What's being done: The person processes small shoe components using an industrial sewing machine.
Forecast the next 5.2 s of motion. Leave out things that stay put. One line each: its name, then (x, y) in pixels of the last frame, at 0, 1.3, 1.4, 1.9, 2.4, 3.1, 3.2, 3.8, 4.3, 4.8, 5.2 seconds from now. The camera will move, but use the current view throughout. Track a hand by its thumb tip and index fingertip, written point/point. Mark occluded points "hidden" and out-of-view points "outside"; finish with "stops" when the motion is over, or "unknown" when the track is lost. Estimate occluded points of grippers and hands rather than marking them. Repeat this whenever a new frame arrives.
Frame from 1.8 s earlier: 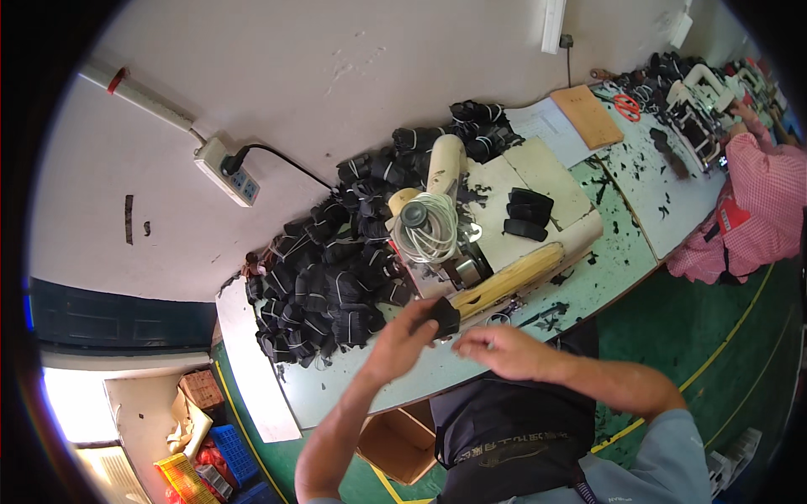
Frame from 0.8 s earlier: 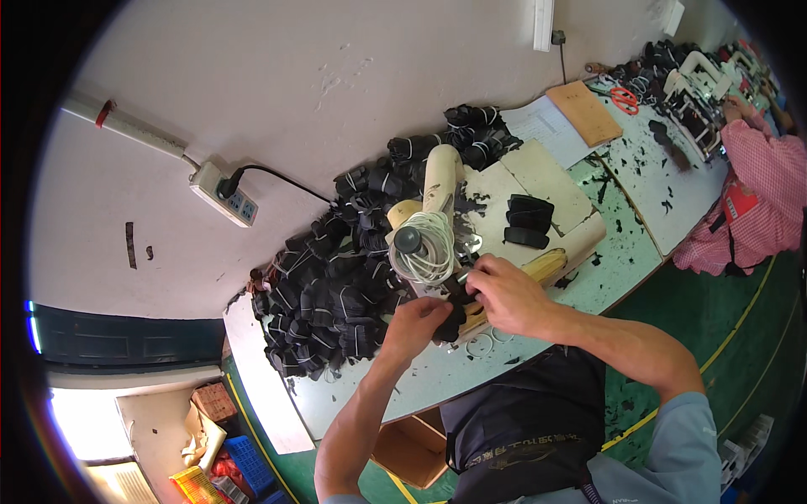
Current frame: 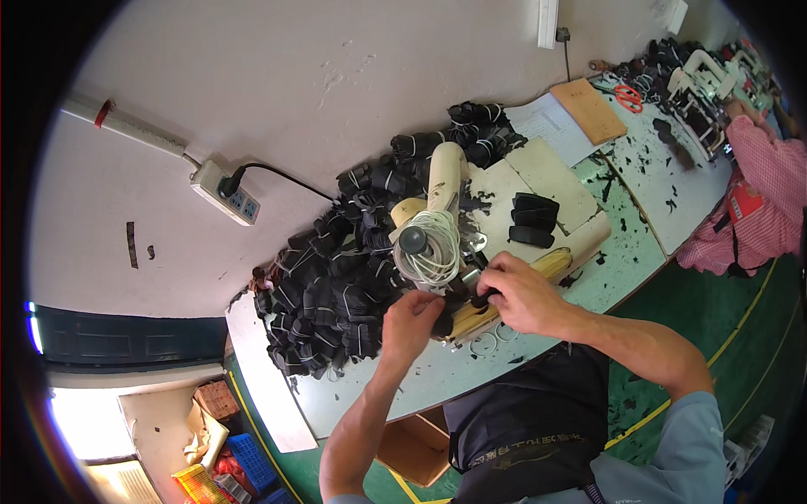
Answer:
small stack of black shoe pieces: (445, 318) (443, 319) (439, 319) (443, 322) (451, 313) (465, 304) (465, 304) (467, 296) (475, 288) (522, 219) (516, 236)
overlapping stack of black shoe pieces: (533, 219) (533, 219) (533, 219) (533, 219) (533, 219) (533, 219) (533, 219) (533, 219) (533, 219) (530, 218) (517, 235)
left hand: (441, 301)/(437, 300) (446, 310)/(447, 304) (439, 310)/(439, 306) (442, 314)/(442, 308) (440, 311)/(441, 305) (435, 313)/(433, 304) (438, 309)/(435, 300) (448, 304)/(443, 292) (440, 306)/(430, 291) (426, 338)/(420, 322) (488, 361)/(481, 343)
right hand: (494, 296)/(484, 283) (494, 289)/(483, 280) (501, 293)/(488, 284) (503, 296)/(492, 285) (502, 291)/(491, 279) (503, 297)/(488, 283) (497, 298)/(481, 285) (495, 297)/(476, 282) (497, 295)/(480, 273) (537, 238)/(529, 196) (528, 262)/(519, 213)

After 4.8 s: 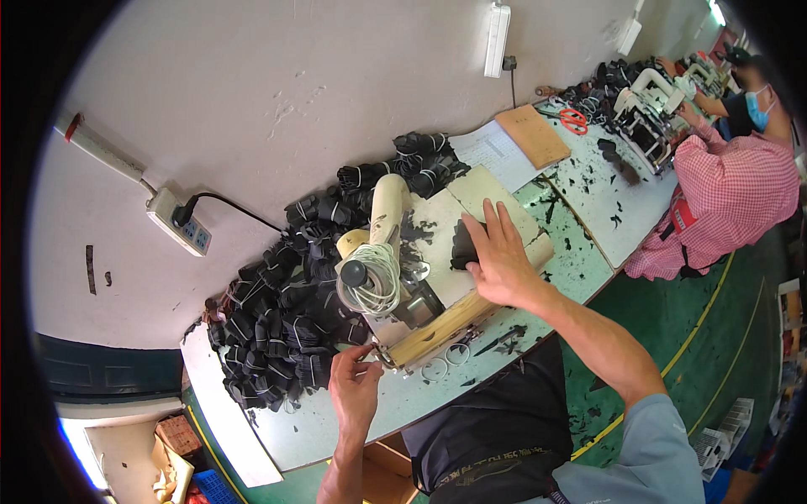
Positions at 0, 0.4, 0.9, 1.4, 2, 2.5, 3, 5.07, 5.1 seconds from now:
small stack of black shoe pieces: (464, 246) (458, 264) (439, 400) (458, 319) (455, 216) (456, 227) stops
overlapping stack of black shoe pieces: (472, 244) (460, 262) (440, 400) (459, 317) (456, 215) (456, 227) stops
thin black shoe pieces: hidden hidden hidden hidden (298, 396) (305, 396) (381, 411) (390, 420) (390, 419)
left hand: (377, 366)/(370, 351) (440, 386)/(432, 368) (457, 409)/(453, 391) (443, 410)/(432, 383) (309, 407)/(302, 401) (310, 403)/(303, 405) (388, 423)/(384, 426) (398, 435)/(390, 427) (398, 434)/(390, 426)
right hand: (480, 263)/(471, 224) (471, 287)/(460, 241) (448, 419)/(443, 371) (462, 335)/(470, 284) (456, 228)/(470, 177) (499, 237)/(511, 209) (377, 416)/(377, 401) (399, 431)/(398, 421) (399, 430)/(398, 420)

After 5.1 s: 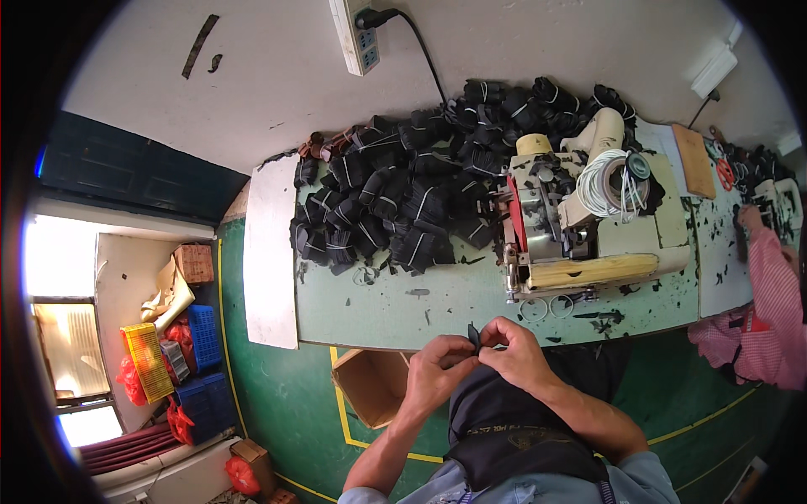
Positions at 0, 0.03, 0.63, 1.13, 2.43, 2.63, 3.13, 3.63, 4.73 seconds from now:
thin black shoe pieces: (474, 338) (474, 338) (463, 342) (448, 310) (432, 308) (439, 309) (436, 306) (445, 293) (452, 313)
left hand: (473, 358)/(468, 346) (473, 357)/(468, 345) (439, 337)/(442, 332) (360, 286)/(354, 277) (306, 249)/(303, 240) (306, 239)/(299, 230) (310, 243)/(305, 239) (381, 237)/(381, 232) (396, 192)/(386, 195)
right hand: (478, 353)/(480, 343) (478, 353)/(480, 342) (481, 323)/(470, 324) (453, 312)/(445, 302) (440, 309)/(432, 301) (446, 311)/(438, 305) (444, 309)/(437, 301) (455, 299)/(449, 288) (460, 316)/(456, 306)

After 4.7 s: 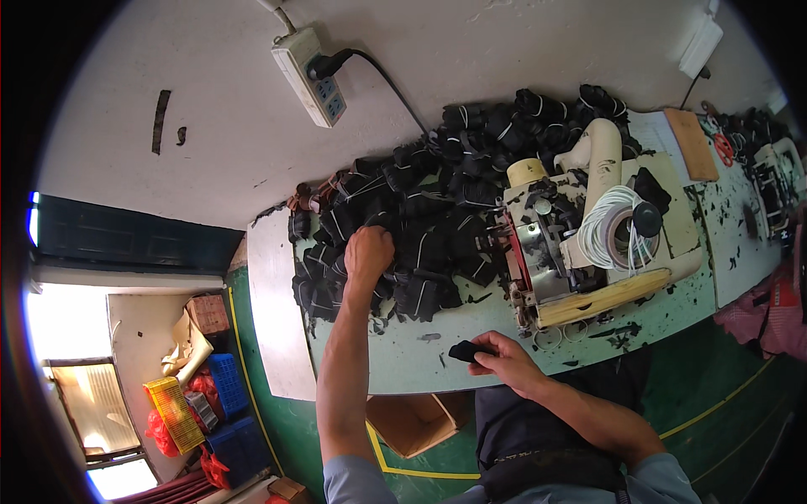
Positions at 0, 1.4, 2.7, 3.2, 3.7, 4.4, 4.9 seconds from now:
thin black shoe pieces: (468, 352) (479, 342) (470, 354) (471, 356) (474, 349) (522, 356) (536, 303)
thin black shoe pieces: hidden hidden (353, 258) (453, 335) (474, 349) (522, 356) (536, 303)
left hand: (395, 236)/(385, 239) (413, 224)/(399, 218) (367, 271)/(364, 265) (435, 339)/(432, 332) (479, 361)/(468, 333) (505, 371)/(509, 341) (532, 297)/(528, 297)
right hand: (477, 354)/(471, 344) (484, 342)/(474, 329) (476, 359)/(463, 339) (481, 363)/(469, 345) (492, 359)/(477, 336) (525, 361)/(519, 343) (598, 292)/(596, 275)

